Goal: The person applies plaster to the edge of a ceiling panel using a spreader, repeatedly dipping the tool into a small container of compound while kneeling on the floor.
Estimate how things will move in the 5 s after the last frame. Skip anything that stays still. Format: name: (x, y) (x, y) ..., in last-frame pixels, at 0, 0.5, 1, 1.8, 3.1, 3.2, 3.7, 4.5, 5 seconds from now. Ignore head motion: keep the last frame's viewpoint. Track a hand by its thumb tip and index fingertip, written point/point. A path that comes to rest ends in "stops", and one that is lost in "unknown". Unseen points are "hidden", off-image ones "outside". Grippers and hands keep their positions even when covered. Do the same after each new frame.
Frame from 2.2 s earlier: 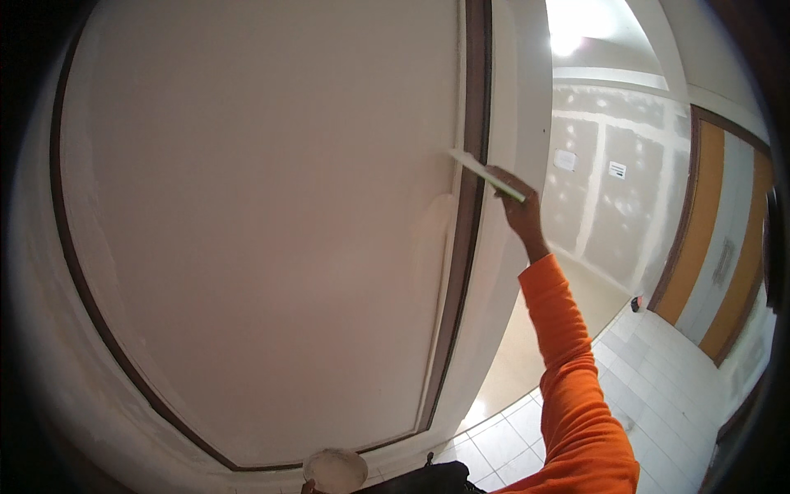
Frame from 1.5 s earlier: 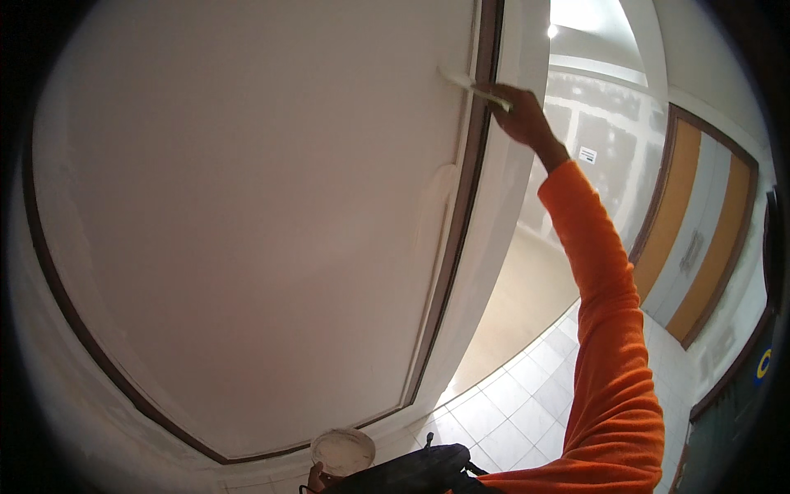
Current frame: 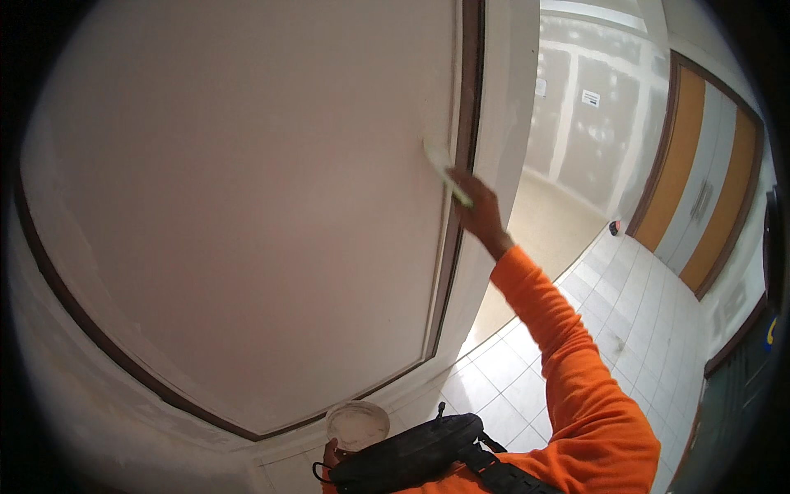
green plastic spreader: (447, 175) (447, 166) (426, 193) (427, 194) (442, 235) (448, 127) (440, 242) (457, 77) (438, 263)
right hand: (460, 195)/(451, 172) (455, 185)/(451, 166) (444, 218)/(426, 190) (445, 215)/(427, 186) (454, 242)/(443, 223) (461, 148)/(453, 125) (448, 248)/(434, 228) (470, 98)/(462, 77) (452, 278)/(441, 258)

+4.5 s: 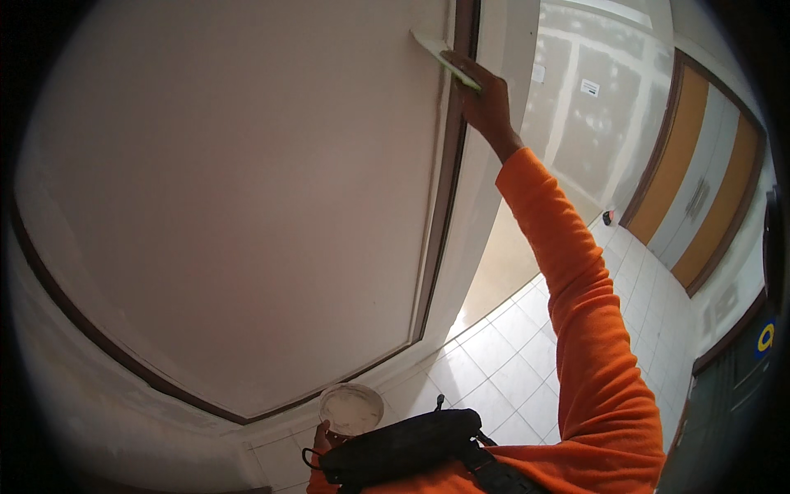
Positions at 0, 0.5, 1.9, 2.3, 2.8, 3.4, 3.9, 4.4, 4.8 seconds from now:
green plastic spreader: (446, 59) (423, 248) (412, 140) (459, 174) outside (465, 217) (453, 276) (418, 332) (414, 328)
small round container of plaster: (352, 410) (343, 409) (347, 407) (342, 402) (362, 402) (388, 393) (383, 426) (346, 430) (316, 423)
left hand: (326, 420)/(335, 417) (317, 416)/(324, 414) (322, 419)/(330, 414) (316, 409)/(323, 405) (340, 410)/(345, 405) (373, 416)/(376, 410) (375, 451)/(373, 441) (334, 448)/(335, 441) (296, 432)/(298, 426)
right hand: (459, 80)/(451, 60) (437, 264)/(426, 243) (431, 170)/(414, 145) (458, 194)/(450, 176) outside (479, 218)/(467, 213) (466, 274)/(460, 273) (425, 335)/(418, 331) (416, 333)/(415, 325)

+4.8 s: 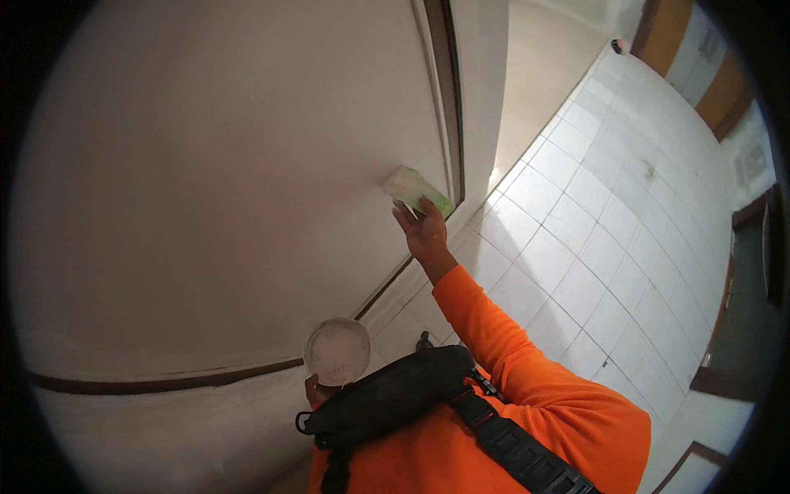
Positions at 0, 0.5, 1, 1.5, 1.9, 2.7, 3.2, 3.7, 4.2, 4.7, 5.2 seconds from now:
green plastic spreader: (417, 194) (500, 168) (439, 198) (419, 203) (470, 187) (460, 101) (446, 45) (448, 60) (482, 33) outside (426, 81)
small round container of plaster: (337, 352) (378, 335) (441, 320) (464, 298) (454, 297) (449, 276) hidden hidden hidden hidden hidden
left hand: (315, 373)/(320, 360) (349, 357)/(360, 344) (432, 349)/(431, 336) (461, 321)/(459, 312) (451, 318)/(446, 307) (453, 291)/(445, 287) unknown
right hand: (422, 200)/(419, 189) (510, 177)/(502, 167) (457, 196)/(427, 195) (433, 193)/(414, 205) (469, 180)/(456, 195) (482, 95)/(461, 102) (452, 58)/(438, 51) (464, 56)/(451, 56) (502, 30)/(483, 27) outside (439, 91)/(429, 75)

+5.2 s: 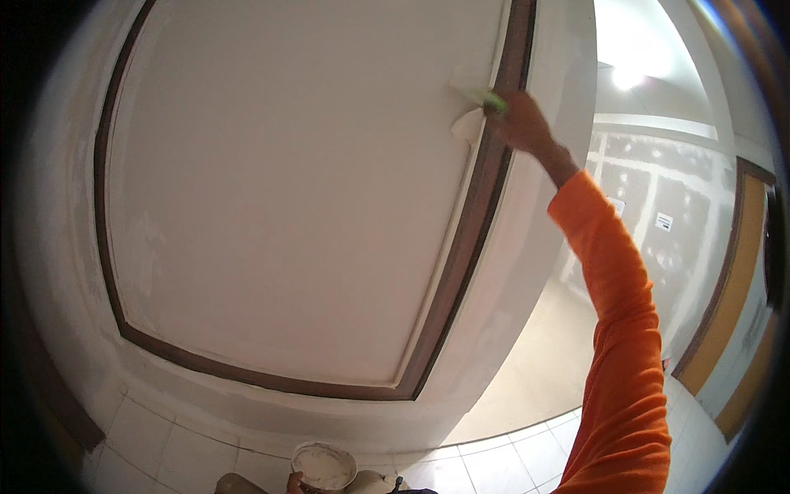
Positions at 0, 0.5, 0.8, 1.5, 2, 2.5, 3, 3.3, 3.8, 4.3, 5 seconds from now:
green plastic spreader: (481, 96) (500, 140) (503, 10) (448, 205) (495, 29) (501, 67) (495, 21) (461, 160) (495, 6) (449, 239) (504, 11)
right hand: (488, 111)/(487, 100) (494, 160)/(494, 157) (508, 18)/(513, 19) (461, 214)/(455, 195) (497, 40)/(502, 41) (505, 84)/(505, 75) (500, 32)/(509, 32) (472, 161)/(478, 159) (504, 13)/(507, 10) (455, 251)/(441, 224) (504, 20)/(510, 20)

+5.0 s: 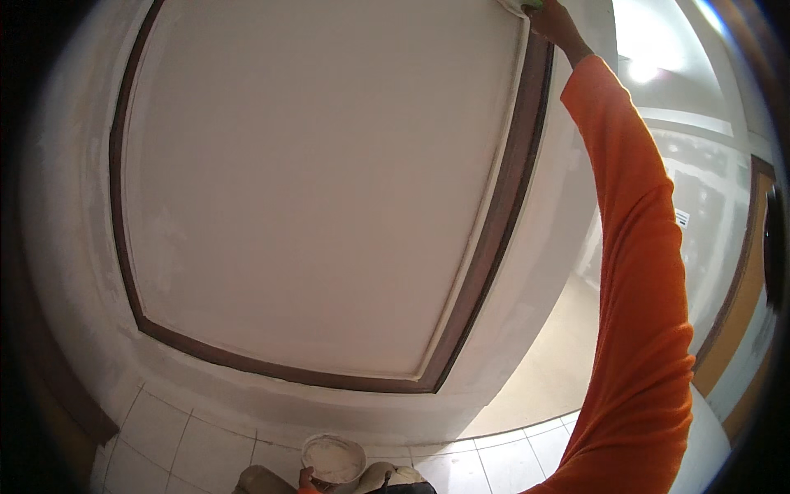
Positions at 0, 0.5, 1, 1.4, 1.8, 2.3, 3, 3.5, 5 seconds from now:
green plastic spreader: (520, 5) (489, 127) (478, 276) (497, 186) (527, 116) (481, 144) (495, 175) (527, 112) (515, 79)
right hand: (521, 15)/(526, 14) (501, 143)/(497, 122) (475, 296)/(466, 272) (520, 197)/(497, 181) (524, 147)/(511, 129) (487, 163)/(483, 140) (505, 192)/(490, 161) (528, 130)/(513, 115) (509, 94)/(515, 97)

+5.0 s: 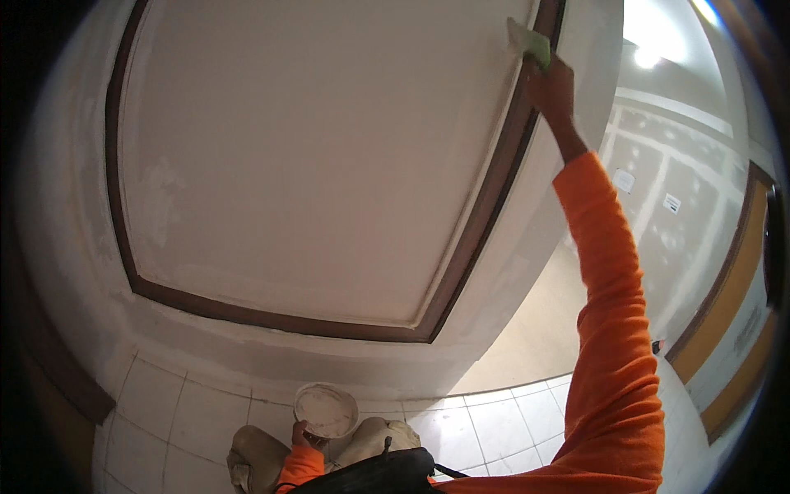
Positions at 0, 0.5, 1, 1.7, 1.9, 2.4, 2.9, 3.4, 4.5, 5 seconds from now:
green plastic spreader: (528, 43) (482, 120) (520, 148) (499, 173) (500, 145) (520, 69) (468, 165) (495, 162) (526, 1) (490, 95)
right hand: (522, 56)/(527, 59) (483, 142)/(484, 117) (510, 161)/(510, 142) (514, 180)/(493, 160) (527, 159)/(500, 143) (522, 86)/(520, 78) (471, 188)/(467, 156) (485, 187)/(490, 167) (531, 12)/(531, 4) (488, 111)/(489, 91)

